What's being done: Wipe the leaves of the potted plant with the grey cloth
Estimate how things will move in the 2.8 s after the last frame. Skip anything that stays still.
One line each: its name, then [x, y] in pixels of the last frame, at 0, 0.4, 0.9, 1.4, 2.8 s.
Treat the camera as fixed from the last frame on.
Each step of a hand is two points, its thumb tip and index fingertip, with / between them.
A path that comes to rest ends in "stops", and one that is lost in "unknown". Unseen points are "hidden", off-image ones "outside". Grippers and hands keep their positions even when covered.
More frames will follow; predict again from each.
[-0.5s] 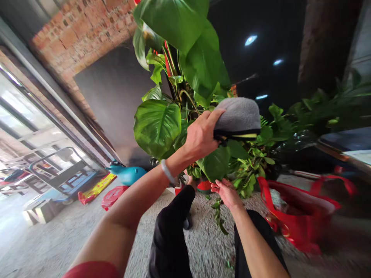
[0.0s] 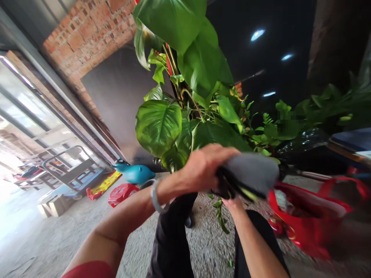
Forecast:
grey cloth: [246, 175] [194, 174] [185, 164] [183, 152] [201, 180]
left hand: [217, 170]/[240, 156] [176, 172]/[188, 159] [171, 166]/[177, 158] [172, 162]/[176, 153] [188, 184]/[194, 175]
right hand: [216, 177]/[213, 184] [223, 177]/[224, 178] [224, 176]/[226, 178] [226, 176]/[229, 179] [219, 186]/[221, 186]

